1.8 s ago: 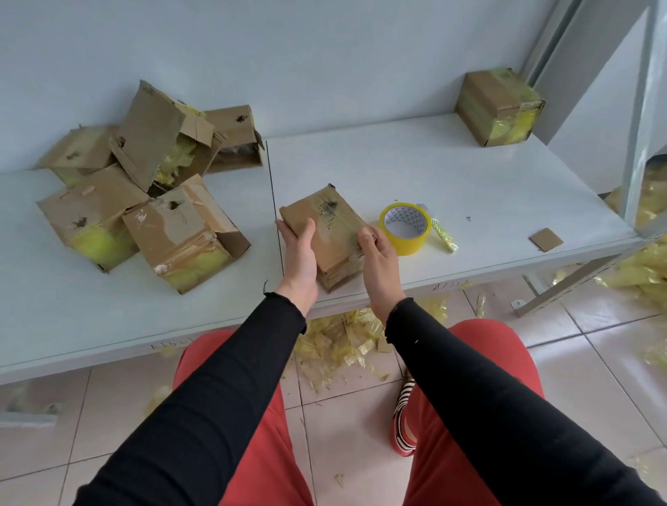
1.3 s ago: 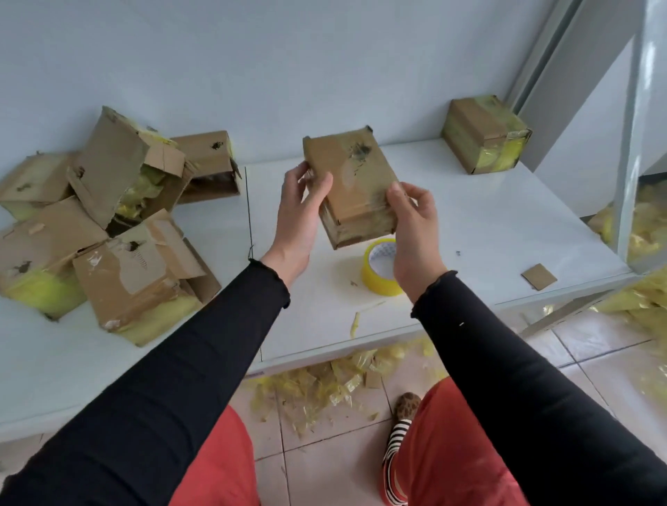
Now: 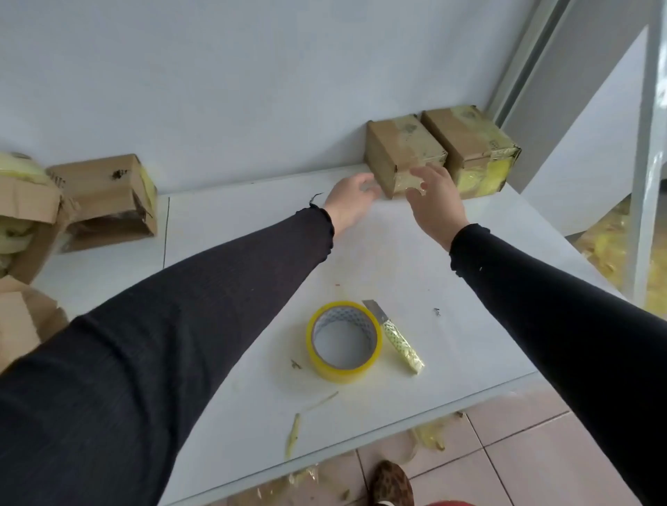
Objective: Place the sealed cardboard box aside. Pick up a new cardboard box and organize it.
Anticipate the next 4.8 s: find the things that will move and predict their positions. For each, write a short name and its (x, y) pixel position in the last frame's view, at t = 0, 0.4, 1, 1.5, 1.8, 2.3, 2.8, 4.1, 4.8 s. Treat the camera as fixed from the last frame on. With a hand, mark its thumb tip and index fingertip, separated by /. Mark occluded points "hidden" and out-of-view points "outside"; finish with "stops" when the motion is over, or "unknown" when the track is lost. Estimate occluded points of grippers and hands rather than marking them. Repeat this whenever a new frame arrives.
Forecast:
cardboard box with white label: (26, 318) (26, 318) (77, 329) (181, 314) (237, 317) (220, 324) (214, 326) (218, 347) (217, 361)
left hand: (375, 189)/(371, 176) (248, 283)/(254, 259) outside (60, 402)/(68, 367) (147, 380)/(133, 333) (138, 377)/(129, 338) (135, 382)/(128, 339) (185, 345)/(165, 324) (197, 315)/(205, 285)
right hand: (413, 189)/(413, 169) (309, 270)/(301, 250) outside/(42, 330) (142, 365)/(135, 385) (231, 375)/(235, 354) (223, 275)/(171, 286) (193, 328)/(206, 308) (228, 345)/(227, 324) (222, 292)/(237, 288)

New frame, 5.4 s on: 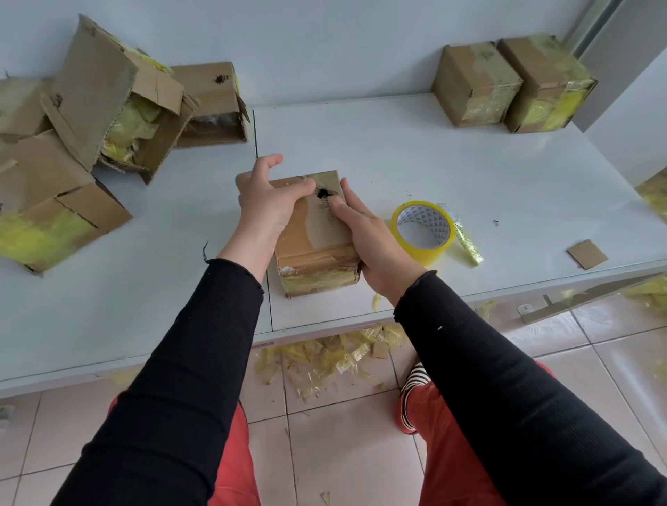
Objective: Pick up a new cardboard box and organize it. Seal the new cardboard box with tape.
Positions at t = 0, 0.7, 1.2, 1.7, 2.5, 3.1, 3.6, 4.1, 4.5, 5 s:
cardboard box with white label: (316, 234) (314, 234) (300, 238) (320, 255) (320, 255) (320, 255) (320, 255) (320, 255) (320, 255) (311, 235)
yellow tape roll: (422, 231) (422, 231) (422, 231) (422, 231) (418, 260) (342, 232) (322, 260) (328, 363) (335, 356) (340, 356)
knife with yellow-wrapped handle: (465, 238) (465, 238) (465, 238) (457, 229) (440, 211) (431, 226) (369, 317) (371, 328) (359, 333) (352, 317)
left hand: (314, 176)/(287, 155) (313, 177)/(294, 171) (290, 190)/(243, 176) (324, 170)/(322, 146) (451, 233)/(443, 230) (379, 187)/(378, 183) (328, 179)/(325, 195) (309, 111)/(303, 120) (317, 130)/(310, 138) (321, 173)/(298, 178)
right hand: (333, 198)/(340, 180) (315, 209)/(327, 185) (307, 230)/(324, 192) (484, 171)/(460, 208) (454, 215)/(441, 212) (432, 242)/(412, 248) (337, 301)/(324, 313) (346, 328)/(344, 343) (342, 323)/(336, 281) (345, 313)/(331, 273)

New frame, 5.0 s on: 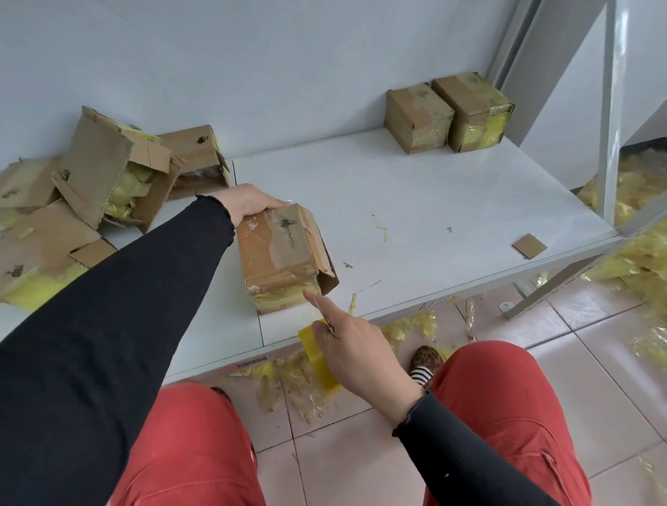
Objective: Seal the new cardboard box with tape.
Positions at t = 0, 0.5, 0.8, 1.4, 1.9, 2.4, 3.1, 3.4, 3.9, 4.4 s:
cardboard box with white label: (286, 258) (287, 257) (280, 252) (277, 216) (259, 219) (259, 219) (259, 219) (247, 225) (242, 227) (247, 223)
yellow tape roll: (322, 357) (320, 352) (301, 333) (289, 302) (288, 303) (289, 303) (289, 302) (291, 319) (290, 324) (288, 297)
knife with yellow-wrapped handle: (328, 322) (324, 307) (308, 293) (304, 292) (316, 272) (318, 257) (320, 238) (287, 224) (287, 228) (339, 302)
left hand: (294, 206)/(276, 213) (261, 195)/(264, 191) (315, 219)/(293, 203) (320, 198)/(279, 169) (280, 255)/(262, 257) (281, 266)/(288, 272) (286, 264)/(290, 274) (296, 276)/(302, 285) (294, 290)/(295, 290) (278, 258)/(276, 264)
right hand: (320, 318)/(306, 287) (312, 312)/(297, 280) (294, 298)/(288, 269) (292, 286)/(303, 262) (303, 273)/(303, 262) (296, 242)/(313, 258) (309, 236)/(337, 249) (281, 231)/(274, 215) (280, 232)/(284, 224) (304, 305)/(293, 315)

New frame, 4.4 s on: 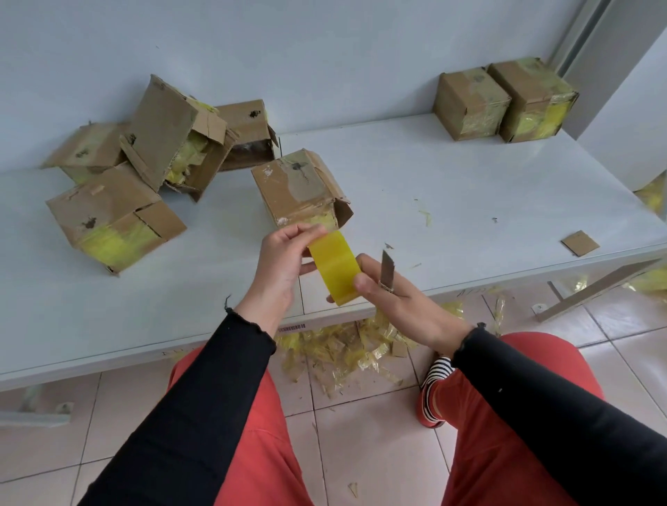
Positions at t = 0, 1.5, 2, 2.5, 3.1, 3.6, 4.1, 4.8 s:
cardboard box with white label: (302, 193) (301, 204) (307, 204) (304, 200) (312, 197) (318, 215) (318, 211) (311, 211)
yellow tape roll: (336, 267) (342, 250) (341, 250) (343, 257) (346, 256) (328, 158) (348, 204) (341, 210)
knife with yellow-wrapped handle: (387, 275) (351, 225) (354, 226) (356, 230) (371, 253) (378, 162) (389, 213) (381, 221)
left hand: (328, 230)/(326, 235) (275, 170)/(284, 172) (312, 145)/(290, 174) (354, 187)/(316, 154) (313, 231)/(294, 183) (293, 175)/(300, 168) (318, 219)/(309, 159) (303, 182)/(302, 161)
right hand: (354, 274)/(340, 284) (342, 223)/(328, 217) (343, 223)/(329, 215) (343, 228)/(347, 221) (352, 230)/(355, 252) (348, 156)/(337, 156) (358, 199)/(348, 207) (354, 204)/(353, 223)

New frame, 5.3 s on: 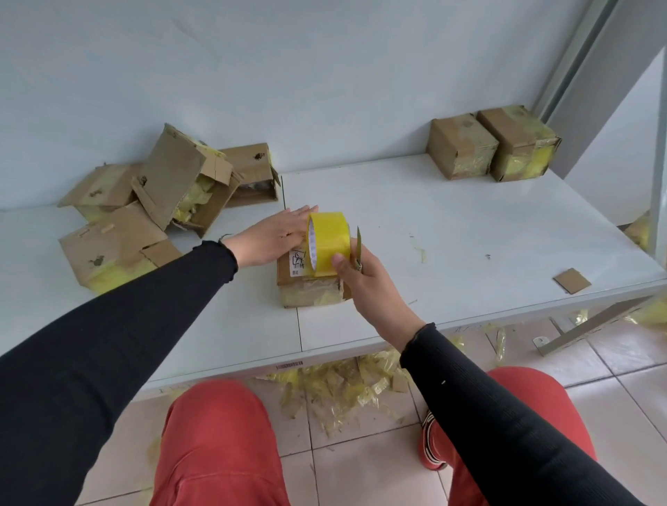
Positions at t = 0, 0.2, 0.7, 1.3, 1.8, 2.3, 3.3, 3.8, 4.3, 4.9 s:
cardboard box with white label: (312, 265) (317, 261) (316, 256) (308, 231) stops
yellow tape roll: (328, 243) (331, 324) (334, 332) (309, 310) (312, 312) (313, 310) (331, 318) (353, 313) (419, 285) (419, 285)
knife with yellow-wrapped handle: (357, 254) (356, 309) (362, 312) (330, 306) (342, 275) (349, 270) (365, 260) (366, 261) (432, 253) (426, 257)
left hand: (298, 234)/(327, 221) (303, 229)/(325, 218) (350, 249)/(332, 219) (340, 206)/(329, 183) (307, 274)/(313, 285) (310, 275)/(311, 285) (336, 290)/(343, 290) (364, 302)/(365, 277) (391, 310)/(405, 270) (309, 250)/(309, 216)
right hand: (338, 254)/(327, 245) (333, 303)/(333, 322) (339, 306)/(335, 325) (315, 297)/(313, 307) (324, 274)/(347, 272) (345, 262)/(341, 262) (370, 236)/(362, 261) (373, 266)/(375, 277) (455, 257)/(440, 235) (327, 252)/(322, 237)

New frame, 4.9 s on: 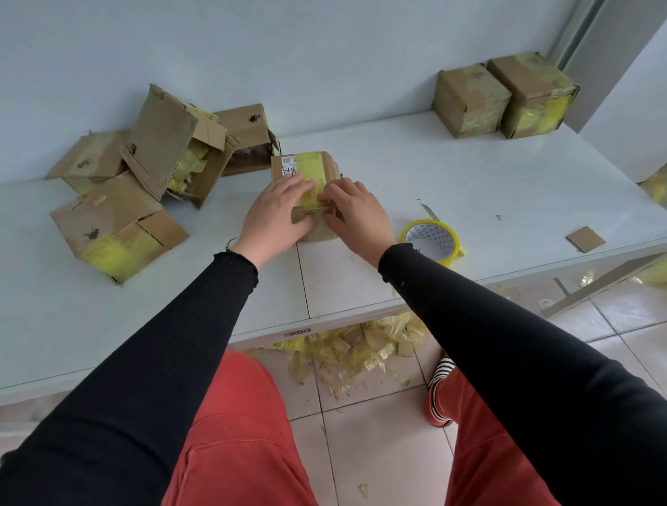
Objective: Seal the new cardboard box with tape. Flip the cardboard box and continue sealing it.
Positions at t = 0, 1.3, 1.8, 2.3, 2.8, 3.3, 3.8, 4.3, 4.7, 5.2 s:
cardboard box with white label: (307, 194) (311, 235) (312, 236) (326, 226) (330, 241) (325, 232) (325, 228) stops
yellow tape roll: (430, 245) (430, 245) (430, 245) (430, 245) (430, 245) (430, 245) (430, 245) (430, 245) (412, 249) (394, 290)
knife with yellow-wrapped handle: (435, 217) (435, 217) (435, 217) (435, 217) (435, 217) (435, 217) (435, 217) (435, 217) (436, 216) (394, 228)
left hand: (312, 216)/(311, 180) (290, 223)/(287, 212) (287, 220)/(297, 222) (288, 226)/(278, 195) (323, 220)/(297, 188) (316, 211)/(282, 181) (313, 189)/(303, 171) (348, 177)/(361, 148) (462, 256)/(417, 219) (406, 252)/(405, 255)
right hand: (331, 217)/(326, 202) (335, 222)/(358, 188) (332, 216)/(357, 204) (381, 207)/(385, 190) (346, 223)/(342, 196) (336, 215)/(348, 190) (332, 213)/(345, 188) (425, 196)/(420, 190) (429, 227)/(430, 232) (411, 233)/(404, 236)

